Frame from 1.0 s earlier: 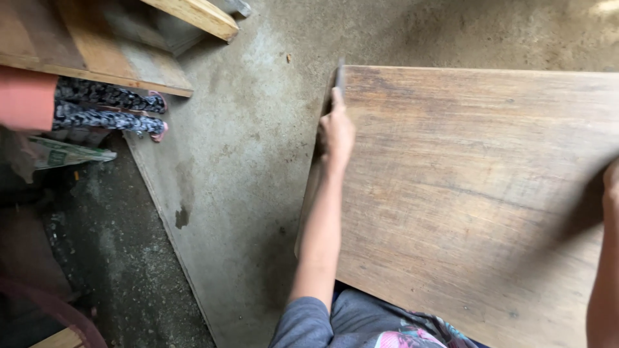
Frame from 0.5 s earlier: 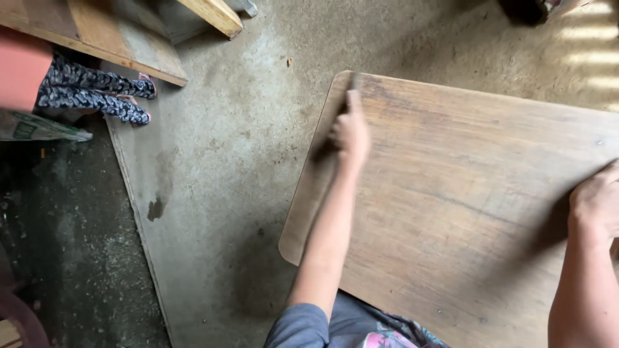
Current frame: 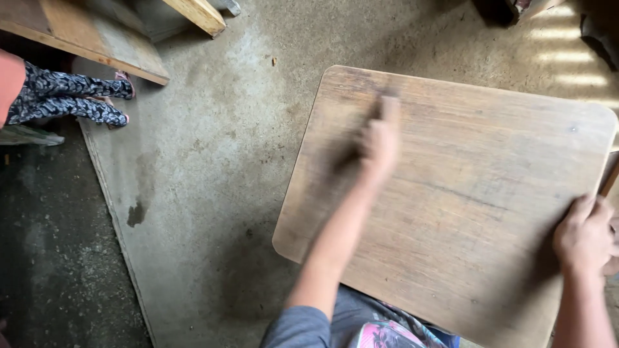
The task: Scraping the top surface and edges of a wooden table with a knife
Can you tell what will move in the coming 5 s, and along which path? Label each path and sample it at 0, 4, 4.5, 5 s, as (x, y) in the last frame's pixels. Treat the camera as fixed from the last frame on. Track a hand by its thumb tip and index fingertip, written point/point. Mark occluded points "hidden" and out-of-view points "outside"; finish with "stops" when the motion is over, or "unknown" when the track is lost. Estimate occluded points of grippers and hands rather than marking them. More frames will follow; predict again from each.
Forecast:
dark-bladed knife: (389, 101) (325, 107) (428, 116) (463, 128)
left hand: (386, 120)/(387, 93) (334, 125)/(333, 112) (417, 136)/(420, 118) (454, 132)/(444, 139)
right hand: (586, 194)/(586, 200) (577, 206)/(573, 219) (582, 206)/(574, 225) (581, 208)/(575, 216)

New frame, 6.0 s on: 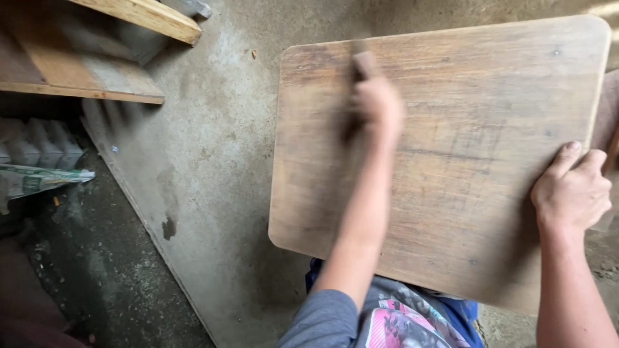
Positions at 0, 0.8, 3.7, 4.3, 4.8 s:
dark-bladed knife: (360, 66) (532, 72) outside (548, 243) (482, 162)
left hand: (375, 85)/(365, 60) (507, 108)/(504, 76) (259, 230)/(269, 219) (294, 180)/(295, 185) (293, 179)/(293, 181)
right hand: (578, 141)/(580, 164) (576, 141)/(577, 164) (583, 317)/(582, 319) (608, 252)/(596, 256) unknown

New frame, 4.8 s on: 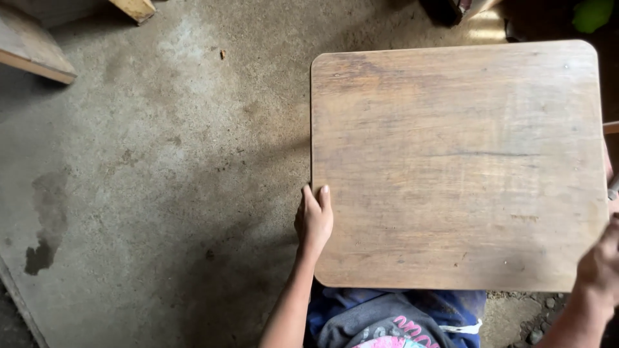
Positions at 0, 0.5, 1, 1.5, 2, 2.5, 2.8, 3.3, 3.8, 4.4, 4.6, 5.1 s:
dark-bladed knife: (537, 180) (487, 105) (380, 101) (404, 96) (416, 87) (457, 95) (304, 99) (395, 72) (301, 84) (330, 73) (323, 79) (308, 76)
left hand: (325, 186)/(315, 191) (320, 109)/(316, 120) (317, 113)/(313, 120) (313, 111)/(310, 116) (304, 109)/(316, 122) (314, 180)/(313, 181) stops

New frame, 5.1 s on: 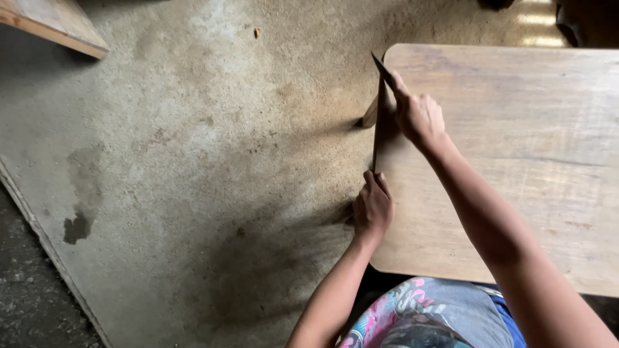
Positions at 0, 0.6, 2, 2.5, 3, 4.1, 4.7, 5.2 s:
dark-bladed knife: (388, 77) (416, 51) outside outside (547, 102) (476, 134) (530, 136) outside
left hand: (383, 178)/(378, 181) (382, 175)/(381, 183) (386, 178)/(380, 182) (389, 179)/(382, 181) (389, 175)/(382, 178) (389, 160)/(378, 172) (400, 138)/(381, 156) (399, 135)/(381, 148)
right hand: (397, 93)/(393, 64) (408, 75)/(417, 47) (613, 155)/outside (597, 138)/(614, 111) (543, 126)/(558, 92) (478, 151)/(484, 117) (528, 155)/(545, 123) outside

